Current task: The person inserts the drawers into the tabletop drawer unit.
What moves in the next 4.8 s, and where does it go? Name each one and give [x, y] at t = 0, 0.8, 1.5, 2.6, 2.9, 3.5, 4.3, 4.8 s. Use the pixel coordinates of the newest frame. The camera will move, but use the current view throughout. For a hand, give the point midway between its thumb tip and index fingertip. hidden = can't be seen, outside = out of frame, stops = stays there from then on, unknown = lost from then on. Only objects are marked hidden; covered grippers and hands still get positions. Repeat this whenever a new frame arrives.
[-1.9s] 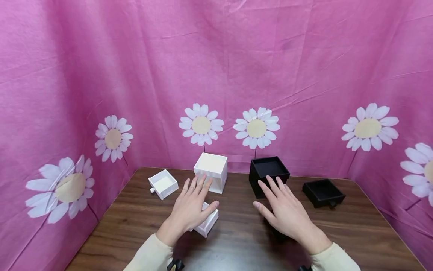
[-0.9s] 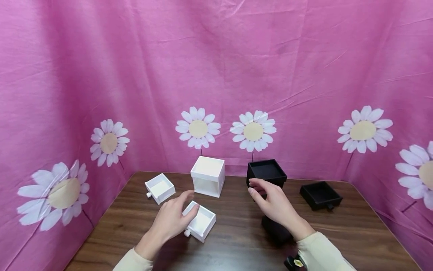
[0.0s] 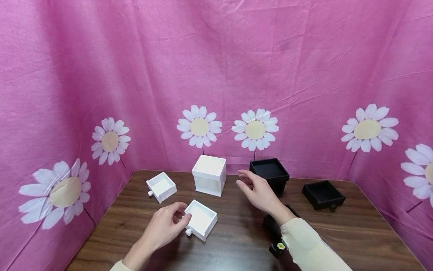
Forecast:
small white drawer with knob: [200, 220] [200, 220] [200, 220] [197, 218] [197, 218] [197, 217] [198, 214] [199, 208]
left hand: [192, 214] [189, 229] [193, 238] [195, 238] [195, 238] [196, 235] [197, 232] [199, 224]
right hand: [242, 179] [233, 172] [227, 167] [224, 167] stops

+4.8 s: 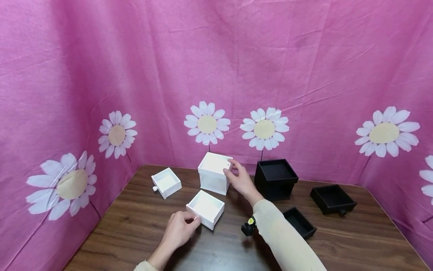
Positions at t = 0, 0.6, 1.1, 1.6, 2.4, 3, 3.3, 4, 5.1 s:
small white drawer with knob: [206, 209] [205, 202] [206, 196] [208, 194] [208, 193] [209, 192] [209, 192] [210, 191] [212, 189]
left hand: [204, 223] [205, 217] [207, 211] [209, 207] [208, 209] [210, 208] [210, 208] [211, 205] [214, 198]

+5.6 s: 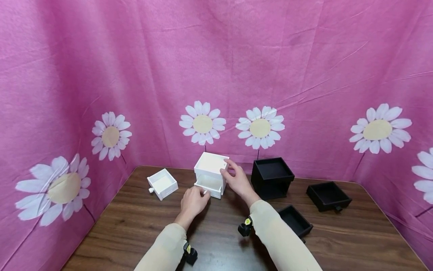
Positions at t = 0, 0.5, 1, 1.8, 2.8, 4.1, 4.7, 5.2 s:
left hand: [211, 197] [212, 195] [213, 194] [209, 195] [198, 204] [180, 208] [169, 205] [162, 202]

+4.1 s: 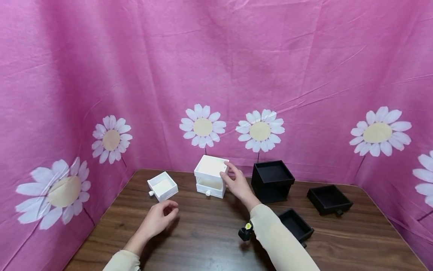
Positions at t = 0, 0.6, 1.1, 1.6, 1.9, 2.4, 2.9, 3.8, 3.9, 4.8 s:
left hand: [180, 211] [169, 208] [162, 205] [156, 203] [152, 200] [151, 198] [153, 195] [155, 199] [154, 200] [157, 201]

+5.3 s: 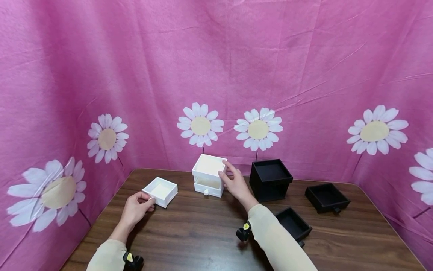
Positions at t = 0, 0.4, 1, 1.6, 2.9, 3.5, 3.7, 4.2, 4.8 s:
small white drawer with knob: [160, 192] [162, 193] [171, 193] [178, 194] [193, 193] [197, 192] [199, 192] [201, 190] [203, 189]
left hand: [155, 203] [157, 205] [166, 206] [174, 207] [191, 206] [196, 205] [198, 205] [201, 204] [204, 203]

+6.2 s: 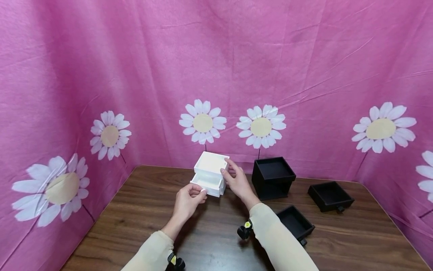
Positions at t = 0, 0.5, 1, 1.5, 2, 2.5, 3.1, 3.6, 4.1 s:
left hand: [208, 193] [210, 190] [210, 188] [211, 188] [211, 186] [212, 184] [212, 184] [210, 192] [212, 197]
right hand: [227, 165] [227, 165] [227, 165] [227, 165] [227, 165] [226, 166] [227, 165] [232, 168] [236, 178]

